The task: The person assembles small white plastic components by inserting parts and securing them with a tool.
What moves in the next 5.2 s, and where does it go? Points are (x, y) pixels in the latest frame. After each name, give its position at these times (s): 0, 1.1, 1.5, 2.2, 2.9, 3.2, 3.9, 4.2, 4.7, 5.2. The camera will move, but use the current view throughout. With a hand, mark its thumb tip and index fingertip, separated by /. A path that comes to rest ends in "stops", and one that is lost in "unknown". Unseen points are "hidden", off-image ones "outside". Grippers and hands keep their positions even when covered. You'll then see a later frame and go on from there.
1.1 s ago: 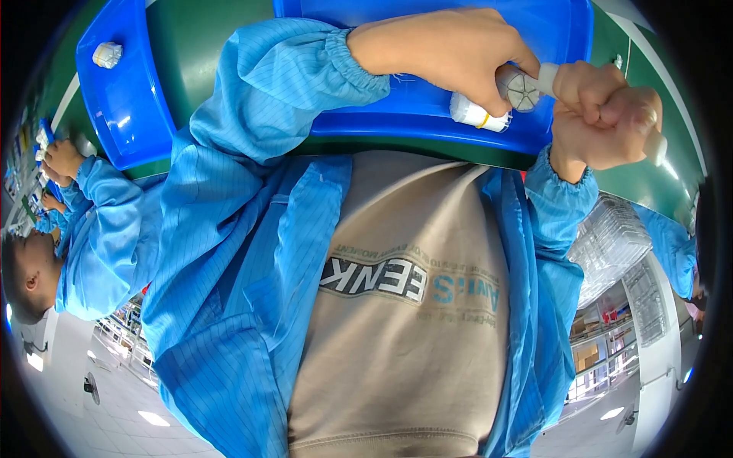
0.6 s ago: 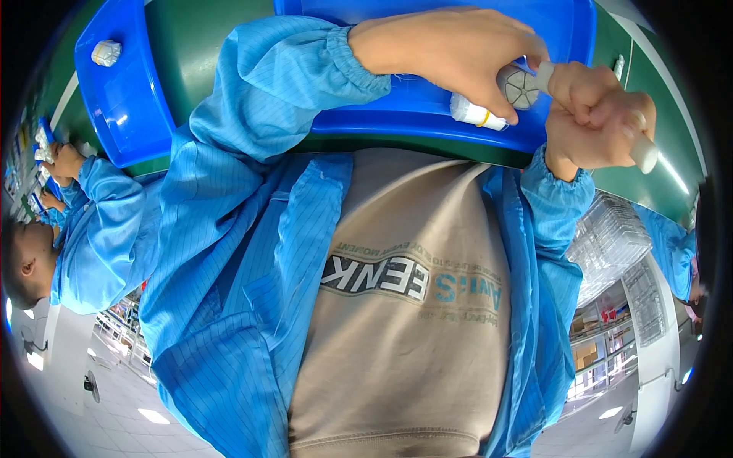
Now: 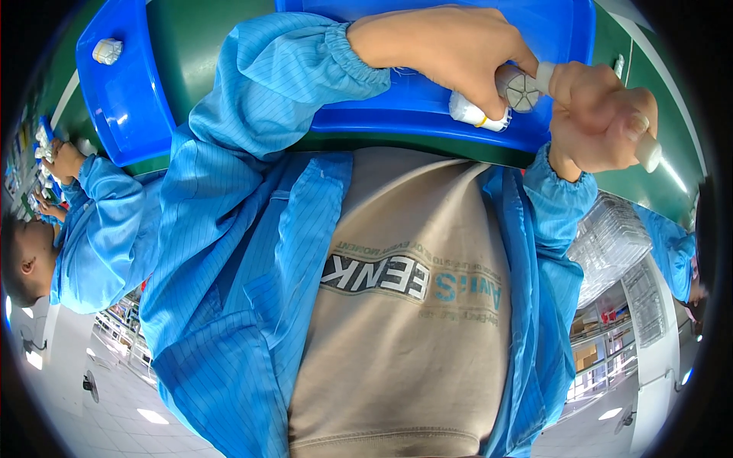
white plastic tool with long handle: (598, 112) (599, 105) (582, 101) (518, 108) (542, 72) (618, 108) (579, 111) (576, 111) (567, 104) (638, 155)
banded bundle of white plastic parts: (479, 112) (479, 112) (479, 112) (479, 112) (523, 57) (506, 62) (500, 81) (502, 80) (498, 78) (510, 79)
left hand: (499, 107)/(504, 77) (497, 105)/(498, 76) (490, 103)/(487, 76) unknown
right hand: (634, 124)/(606, 117) (641, 128)/(604, 115) (610, 123)/(584, 114) (493, 125)/(505, 85) (512, 78)/(531, 46) (565, 89)/(573, 73) (607, 91)/(588, 117) (595, 81)/(583, 115) (579, 63)/(567, 98) (682, 175)/(652, 173)

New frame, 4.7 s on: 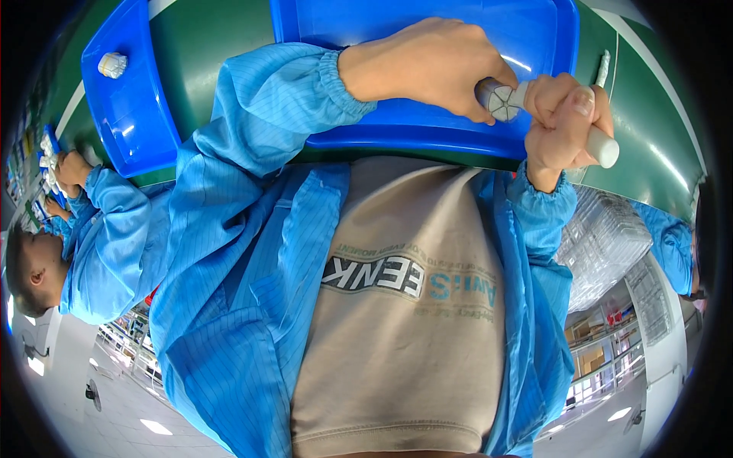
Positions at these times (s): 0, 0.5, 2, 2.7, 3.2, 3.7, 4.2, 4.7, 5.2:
white plastic tool with long handle: (561, 120) (630, 164) (596, 132) (592, 127) (579, 115) (596, 128) (573, 117) (578, 106) (567, 97)
banded bundle of white plastic parts: (498, 98) (507, 98) (113, 105) stops
left hand: (485, 120)/(505, 86) (493, 116)/(516, 89) (478, 87)/(544, 85) (499, 105)/(542, 75) (497, 106)/(541, 73) (494, 103)/(542, 70) (497, 104)/(539, 73) (498, 105)/(527, 81) (495, 110)/(506, 76)
right hand: (572, 82)/(562, 114) (671, 177)/(643, 178) (624, 101)/(604, 102) (629, 123)/(597, 133) (593, 81)/(575, 112) (645, 129)/(612, 137) (585, 79)/(572, 112) (607, 81)/(586, 110) (583, 77)/(570, 58)

